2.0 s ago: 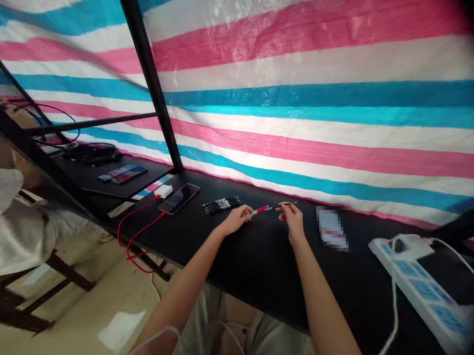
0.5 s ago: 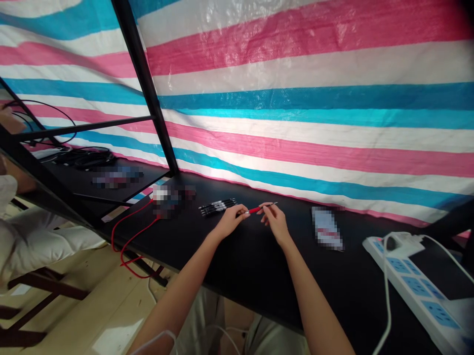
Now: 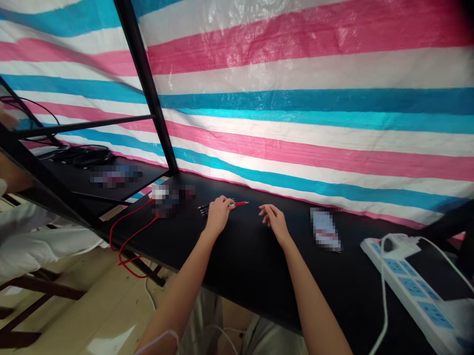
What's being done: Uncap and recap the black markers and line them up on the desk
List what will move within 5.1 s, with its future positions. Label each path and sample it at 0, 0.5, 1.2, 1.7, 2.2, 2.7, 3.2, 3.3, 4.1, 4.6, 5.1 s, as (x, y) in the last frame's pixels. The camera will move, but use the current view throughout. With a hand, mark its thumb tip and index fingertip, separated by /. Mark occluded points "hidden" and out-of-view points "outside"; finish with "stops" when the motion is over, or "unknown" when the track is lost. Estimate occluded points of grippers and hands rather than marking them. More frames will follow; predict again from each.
red pen: (234, 205) (228, 207) (227, 211) (222, 213) (226, 212) (229, 211) (241, 210) (247, 211) (251, 237) (247, 235) (243, 225)
pen refill with tip: hidden hidden hidden hidden hidden hidden hidden hidden hidden (274, 219) (258, 231)
left hand: (234, 205)/(234, 205) (227, 210)/(227, 209) (227, 210)/(227, 209) (246, 222)/(244, 222) (234, 213)/(235, 210) (229, 211)/(225, 205) (242, 210)/(240, 209) (248, 213)/(247, 213) (257, 230)/(256, 239) (256, 228)/(251, 237) (251, 220)/(241, 226)
right hand: (266, 206)/(260, 208) (264, 208)/(259, 210) (261, 209)/(256, 213) (256, 214)/(251, 216) (255, 217)/(251, 220) (255, 217)/(251, 219) (254, 216)/(249, 216) (254, 215)/(250, 208) (258, 211)/(251, 215) (282, 202)/(278, 210) (258, 213)/(256, 215)

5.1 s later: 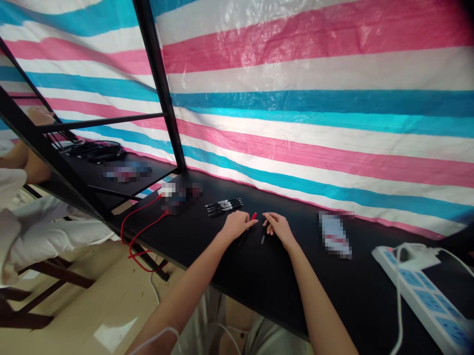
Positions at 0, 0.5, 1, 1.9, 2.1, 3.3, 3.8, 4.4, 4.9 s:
black pen: (225, 209) (225, 209) (225, 209) (234, 206) (242, 205) (252, 211) (254, 214) (242, 206) (250, 228)
pen refill with tip: hidden hidden hidden hidden hidden hidden hidden (286, 219) (270, 232)
left hand: (258, 221)/(247, 226) (256, 232)/(247, 231) (260, 228)/(251, 230) (241, 208)/(239, 206) (245, 208)/(246, 202) (256, 215)/(259, 209) (258, 217)/(260, 211) (246, 204)/(244, 205) (255, 219)/(248, 225)
right hand: (265, 214)/(262, 215) (264, 218)/(262, 213) (264, 218)/(261, 212) (263, 218)/(260, 213) (263, 217)/(259, 211) (272, 208)/(266, 209) (271, 209)/(268, 209) (300, 204)/(295, 211) (270, 210)/(266, 211)

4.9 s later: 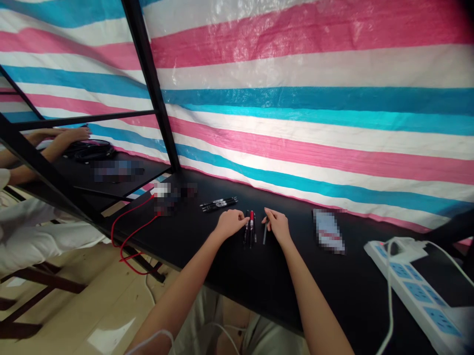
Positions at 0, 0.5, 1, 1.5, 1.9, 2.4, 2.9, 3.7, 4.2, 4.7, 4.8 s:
black pen: (220, 205) (220, 205) (220, 205) (220, 205) (220, 205) (220, 205) (220, 205) (239, 210) (248, 213) (240, 207) (239, 209)
pen refill with tip: (265, 230) (256, 230) stops
left hand: (250, 218)/(243, 224) (250, 222)/(244, 225) (250, 222)/(244, 225) (251, 221)/(244, 224) (251, 221)/(244, 224) (251, 221)/(244, 224) (251, 221)/(244, 223) (241, 210)/(238, 209) (251, 214)/(250, 212) (243, 206)/(240, 208) (242, 209)/(238, 212)
right hand: (266, 209)/(262, 209) (257, 221)/(256, 213) (257, 222)/(255, 214) (258, 222)/(254, 215) (257, 222)/(254, 215) (258, 220)/(254, 215) (258, 218)/(255, 214) (258, 212)/(252, 212) (266, 206)/(260, 203) (295, 204)/(289, 209) (282, 204)/(279, 210)

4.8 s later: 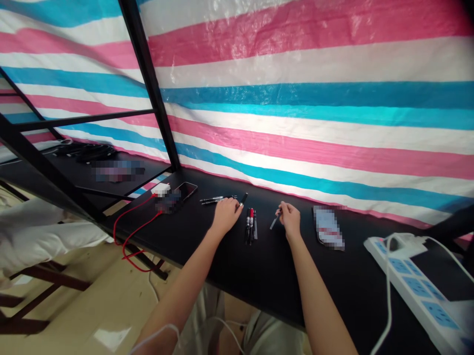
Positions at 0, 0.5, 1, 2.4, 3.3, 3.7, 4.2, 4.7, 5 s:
black pen: (239, 207) (243, 222) stops
black pen: (213, 202) (213, 202) (213, 202) (219, 201) (250, 210) (237, 205) (239, 223) stops
pen refill with tip: (276, 218) (261, 227) (258, 228) (257, 229) (257, 229) (257, 229) (257, 229) (257, 229) hidden
pen refill with tip: hidden hidden hidden hidden (269, 205) (279, 209) (275, 226) (264, 228) (259, 227)
left hand: (242, 206)/(238, 210) (245, 219)/(239, 223) (246, 219)/(240, 224) (226, 203)/(222, 202) (250, 210)/(249, 210) (240, 205)/(237, 208) (240, 218)/(234, 223) stops
right hand: (283, 201)/(279, 208) (260, 212)/(260, 210) (258, 219)/(256, 210) (260, 217)/(256, 212) (272, 202)/(270, 205) (294, 202)/(293, 211) (275, 204)/(277, 212) (261, 213)/(263, 206) (260, 217)/(259, 209)

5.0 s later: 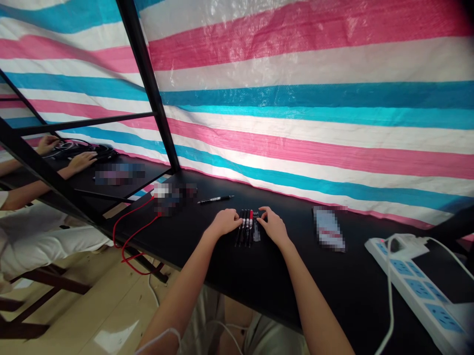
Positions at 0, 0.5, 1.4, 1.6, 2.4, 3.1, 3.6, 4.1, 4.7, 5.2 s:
black pen: (216, 199) (216, 199) (216, 199) (216, 199) (227, 206) (234, 210) (233, 214) (234, 225) stops
pen refill with tip: hidden hidden hidden hidden hidden (271, 206) (276, 225) (268, 227) (261, 228) (261, 229)
left hand: (242, 219)/(235, 226) (242, 219)/(237, 225) (244, 217)/(237, 222) (244, 215)/(238, 222) (231, 205)/(228, 205) (246, 209)/(245, 207) (240, 209)/(233, 216) (238, 216)/(233, 220) stops
right hand: (260, 219)/(259, 211) (260, 219)/(259, 210) (261, 218)/(258, 212) (261, 218)/(259, 212) (262, 216)/(259, 213) (280, 202)/(273, 200) (275, 204)/(269, 210) (265, 214)/(263, 212) (263, 220)/(260, 212) (262, 222)/(260, 215)

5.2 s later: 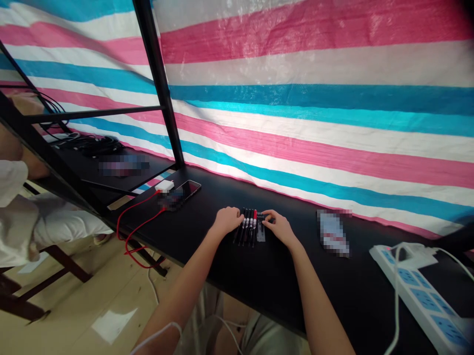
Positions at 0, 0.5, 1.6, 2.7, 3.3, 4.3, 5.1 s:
black pen: (241, 225) (238, 224) (240, 225) (240, 224) (240, 224) (241, 204) (246, 209)
pen refill with tip: (264, 229) (264, 229) (264, 229) (264, 229) (264, 228) (277, 216) (275, 206)
left hand: (243, 215)/(238, 221) (236, 210)/(233, 215) (242, 212)/(238, 217) (238, 212)/(236, 218) (239, 210)/(234, 217) (245, 205)/(243, 205) (250, 209)/(250, 208)
right hand: (265, 222)/(263, 215) (266, 215)/(264, 210) (268, 216)/(264, 213) (268, 216)/(264, 213) (266, 216)/(268, 220) (277, 218)/(278, 221) (288, 205)/(283, 205)

